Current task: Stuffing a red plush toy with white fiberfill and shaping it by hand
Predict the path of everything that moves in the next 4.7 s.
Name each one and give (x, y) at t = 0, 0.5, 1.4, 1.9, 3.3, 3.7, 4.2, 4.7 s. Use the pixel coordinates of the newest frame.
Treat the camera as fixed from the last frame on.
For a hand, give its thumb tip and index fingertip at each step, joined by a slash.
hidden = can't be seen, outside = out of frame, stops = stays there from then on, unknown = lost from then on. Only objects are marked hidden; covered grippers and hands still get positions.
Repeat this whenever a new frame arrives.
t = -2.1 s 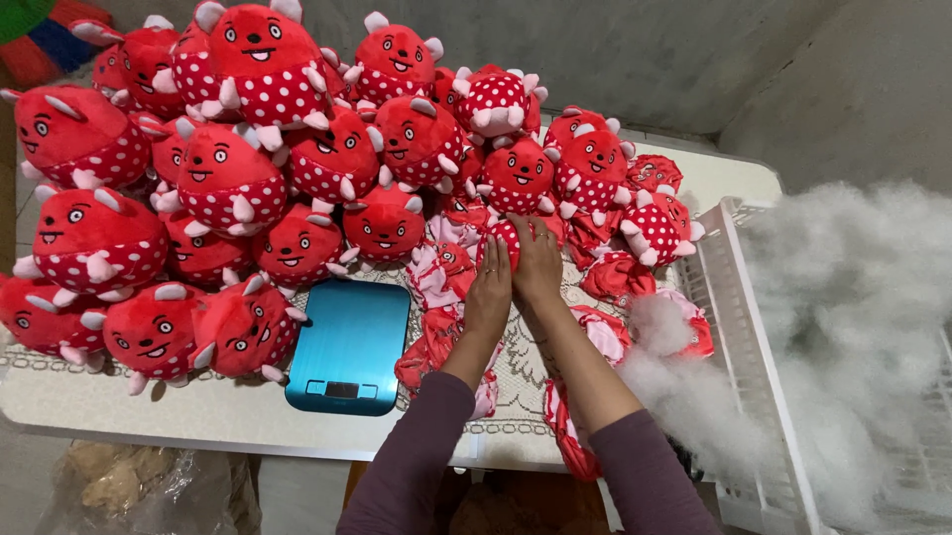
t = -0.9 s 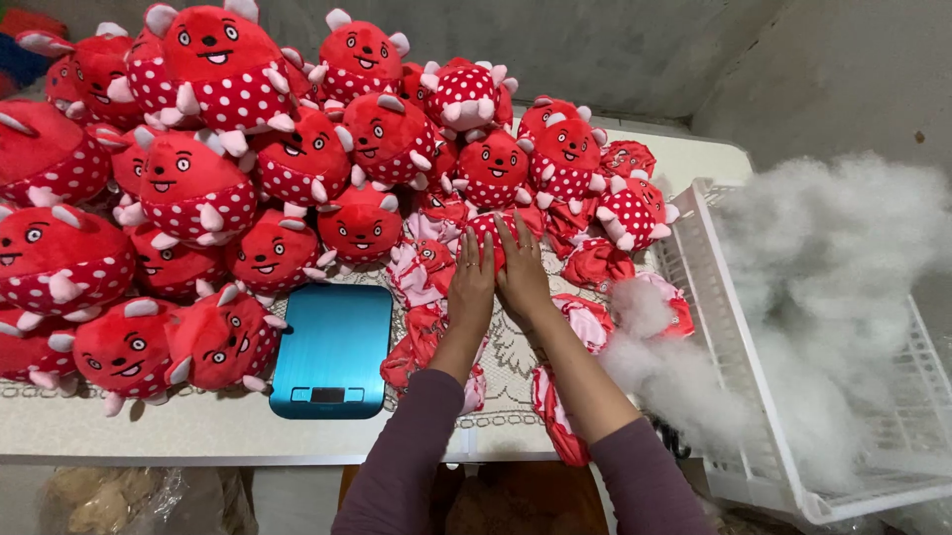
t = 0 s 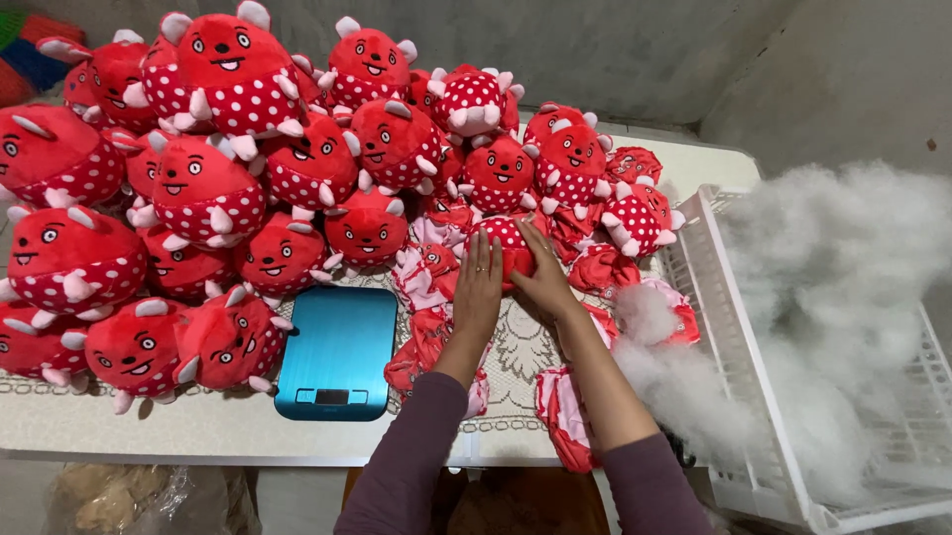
left hand: (496, 269)/(500, 238) (489, 272)/(496, 243) (492, 275)/(496, 240) (495, 276)/(492, 265) (510, 280)/(512, 266) (505, 272)/(504, 250) (509, 278)/(507, 271) (499, 274)/(503, 241)
right hand: (514, 272)/(513, 215) (492, 239)/(484, 216) (514, 268)/(512, 260) (500, 284)/(506, 242) (522, 271)/(521, 262) (506, 274)/(516, 239) (510, 273)/(515, 243) (517, 265)/(513, 240)

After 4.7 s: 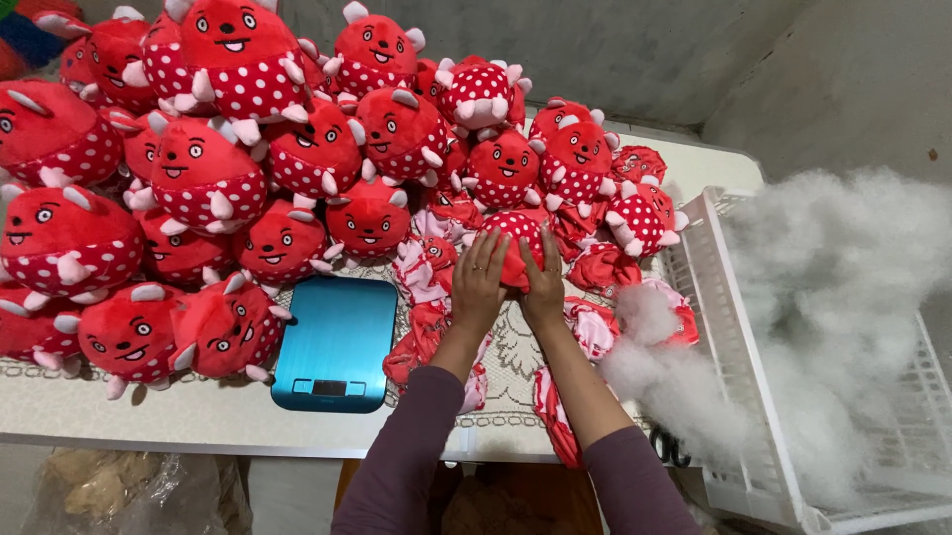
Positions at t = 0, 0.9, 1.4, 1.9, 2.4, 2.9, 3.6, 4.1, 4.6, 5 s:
left hand: (503, 271)/(509, 237) (510, 269)/(522, 253) (509, 269)/(526, 248) (492, 274)/(507, 244) (495, 262)/(506, 255) (498, 262)/(502, 260) (497, 262)/(512, 242) (503, 267)/(525, 252) (486, 269)/(505, 251) (500, 280)/(524, 253)
right hand: (521, 262)/(519, 237) (519, 269)/(527, 250) (530, 271)/(528, 250) (523, 266)/(526, 242) (511, 267)/(520, 245) (510, 267)/(525, 251) (500, 278)/(523, 253) (521, 270)/(526, 259) (508, 293)/(534, 241) (523, 264)/(530, 257)

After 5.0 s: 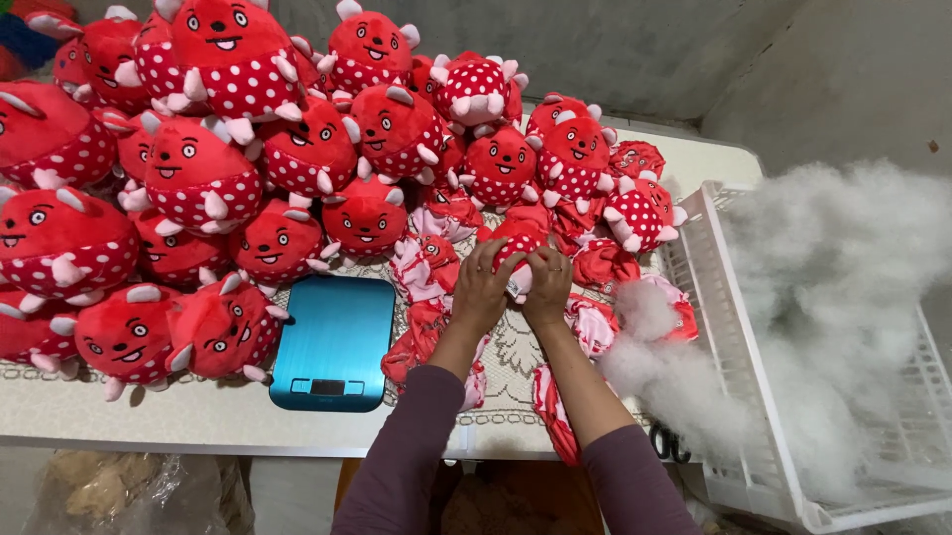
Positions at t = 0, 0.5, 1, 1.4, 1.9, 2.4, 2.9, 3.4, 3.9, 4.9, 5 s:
left hand: (498, 278)/(522, 251) (498, 270)/(512, 244) (498, 273)/(500, 240) (490, 266)/(509, 242) (495, 267)/(516, 242) (496, 277)/(514, 242) (510, 283)/(520, 246) (509, 284)/(514, 239) (499, 281)/(511, 237) stops

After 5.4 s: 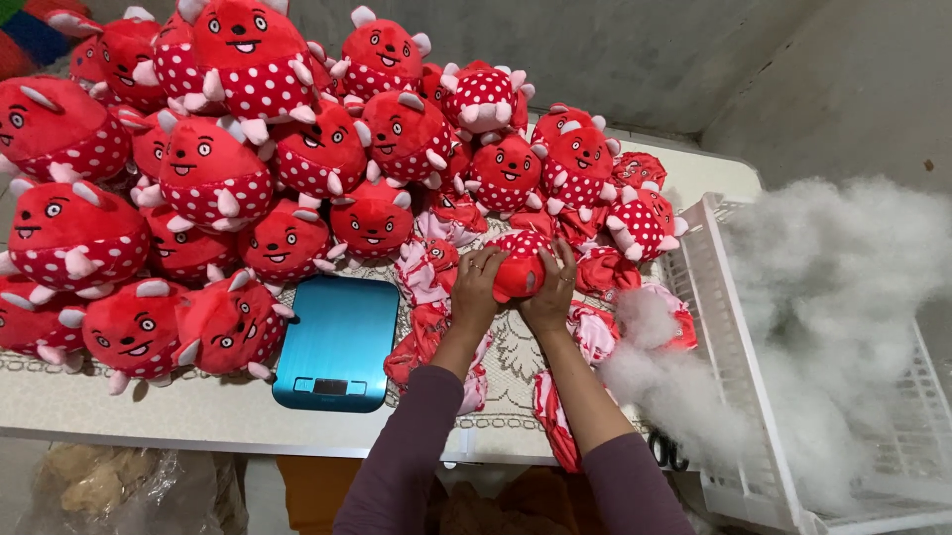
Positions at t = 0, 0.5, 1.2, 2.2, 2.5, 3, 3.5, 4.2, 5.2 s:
left hand: (501, 279)/(506, 252) (503, 280)/(510, 259) (501, 275)/(505, 255) (501, 269)/(506, 248) (499, 281)/(521, 254) (508, 283)/(531, 257) (499, 273)/(517, 260) (494, 283)/(518, 251) (507, 281)/(524, 258)
right hand: (531, 270)/(540, 247) (522, 267)/(536, 249) (523, 269)/(531, 254) (524, 275)/(531, 251) (532, 270)/(531, 263) (532, 269)/(533, 262) (527, 266)/(533, 252) (529, 272)/(528, 264) (511, 273)/(536, 264)

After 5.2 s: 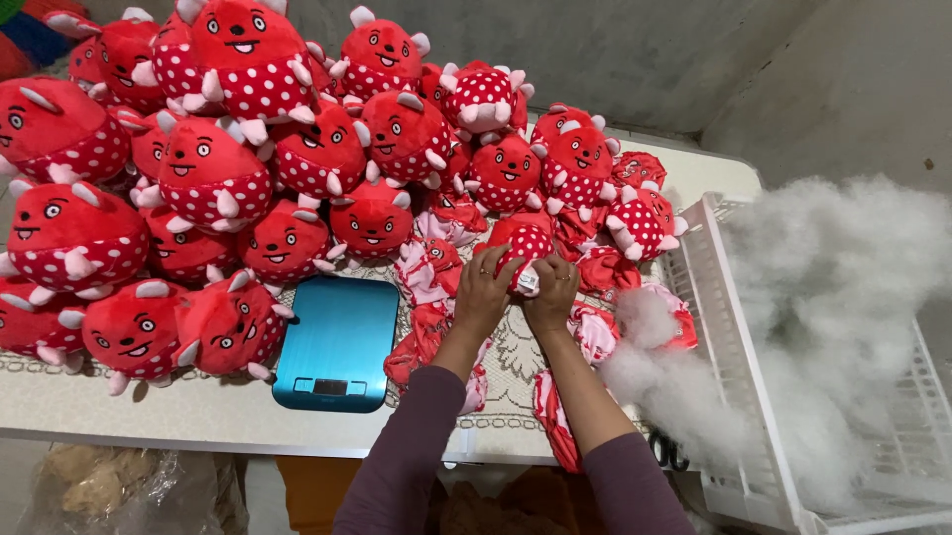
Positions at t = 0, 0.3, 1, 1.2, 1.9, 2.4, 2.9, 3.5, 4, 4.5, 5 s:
left hand: (506, 281)/(523, 257) (498, 277)/(517, 253) (513, 289)/(519, 249) (497, 276)/(504, 247) (508, 284)/(513, 248) (509, 284)/(521, 251) (509, 280)/(515, 257) (497, 272)/(507, 248) stops
right hand: (510, 273)/(535, 264) (514, 301)/(535, 251) (524, 270)/(527, 257) (526, 272)/(527, 250) (521, 275)/(526, 259) (531, 273)/(524, 257) (524, 269)/(523, 253) (527, 268)/(525, 254) (522, 267)/(523, 260) (532, 268)/(526, 256) (523, 264)/(546, 241)

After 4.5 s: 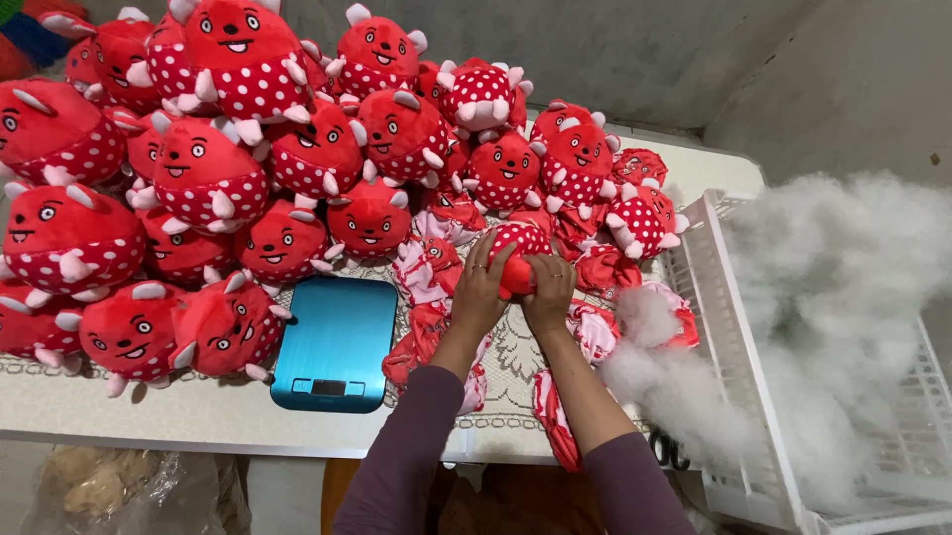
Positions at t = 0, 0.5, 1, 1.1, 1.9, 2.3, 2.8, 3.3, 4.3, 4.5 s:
small tuft of white fiberfill: (647, 315) (647, 315) (647, 315) (647, 315) (647, 315) (647, 315) (647, 306) (638, 303) (622, 298) (625, 294)
left hand: (506, 275)/(515, 242) (511, 277)/(509, 245) (502, 277)/(506, 243) (497, 274)/(505, 245) (521, 289)/(521, 238) (513, 274)/(528, 241) (609, 299)/(631, 260) (616, 301)/(621, 284) (610, 289)/(609, 286) (605, 286)/(605, 283)
right hand: (532, 267)/(526, 256) (523, 264)/(546, 240) (531, 273)/(528, 256) (525, 272)/(528, 250) (507, 273)/(522, 242) (522, 286)/(528, 245) (638, 319)/(657, 273) (624, 319)/(632, 264) (623, 305)/(633, 295) (628, 306)/(640, 294)

